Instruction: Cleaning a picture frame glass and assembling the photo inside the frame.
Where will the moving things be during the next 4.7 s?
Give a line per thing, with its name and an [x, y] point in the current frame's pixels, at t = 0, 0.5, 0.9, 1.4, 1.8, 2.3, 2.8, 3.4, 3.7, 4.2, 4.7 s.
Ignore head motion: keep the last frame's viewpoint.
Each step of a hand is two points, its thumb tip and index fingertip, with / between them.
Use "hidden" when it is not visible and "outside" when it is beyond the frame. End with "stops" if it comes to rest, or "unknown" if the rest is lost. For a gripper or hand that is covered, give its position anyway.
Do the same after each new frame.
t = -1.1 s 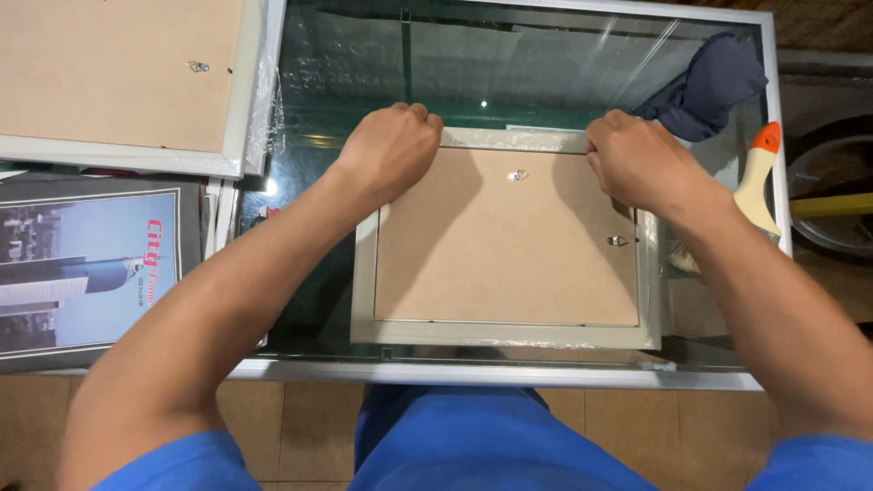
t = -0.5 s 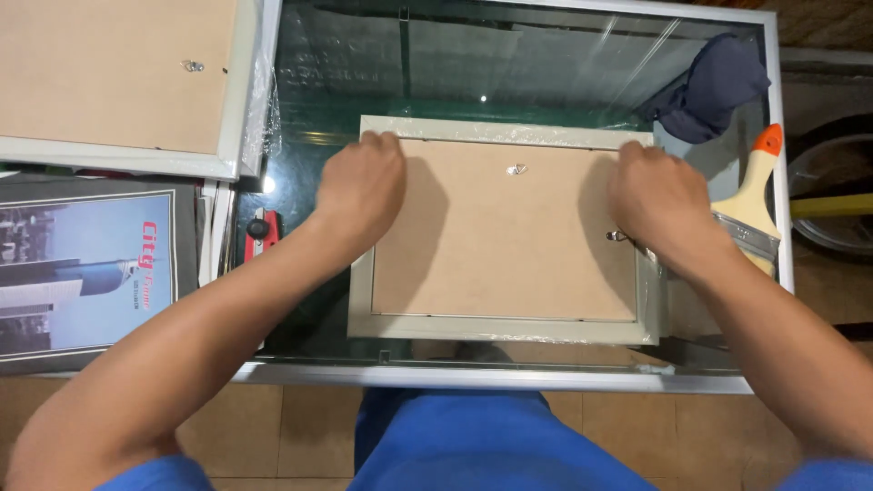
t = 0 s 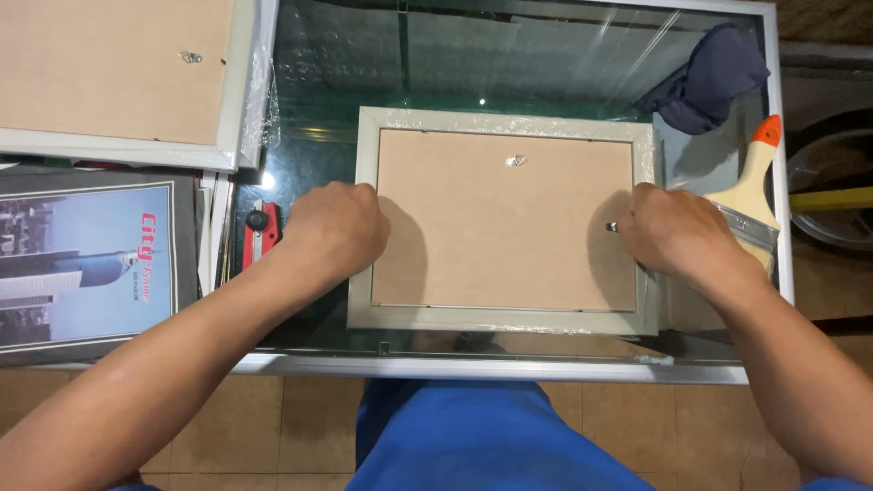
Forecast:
left hand: [368, 219]/[352, 229] [372, 208]/[362, 217] [411, 305]/[415, 294] [417, 291]/[399, 298] [361, 220]/[344, 220] [374, 211]/[368, 223] [418, 120]/[407, 125] [411, 118]/[404, 139] [429, 270]/[424, 269] [424, 310]/[414, 311] [365, 232]/[337, 218]
right hand: [632, 220]/[642, 227] [638, 223]/[650, 231] [586, 319]/[585, 302] [584, 299]/[596, 314] [629, 229]/[651, 234] [634, 221]/[646, 227] [608, 162]/[606, 141] [585, 135]/[593, 129] [574, 277]/[579, 279] [572, 308]/[572, 307] [620, 238]/[644, 218]

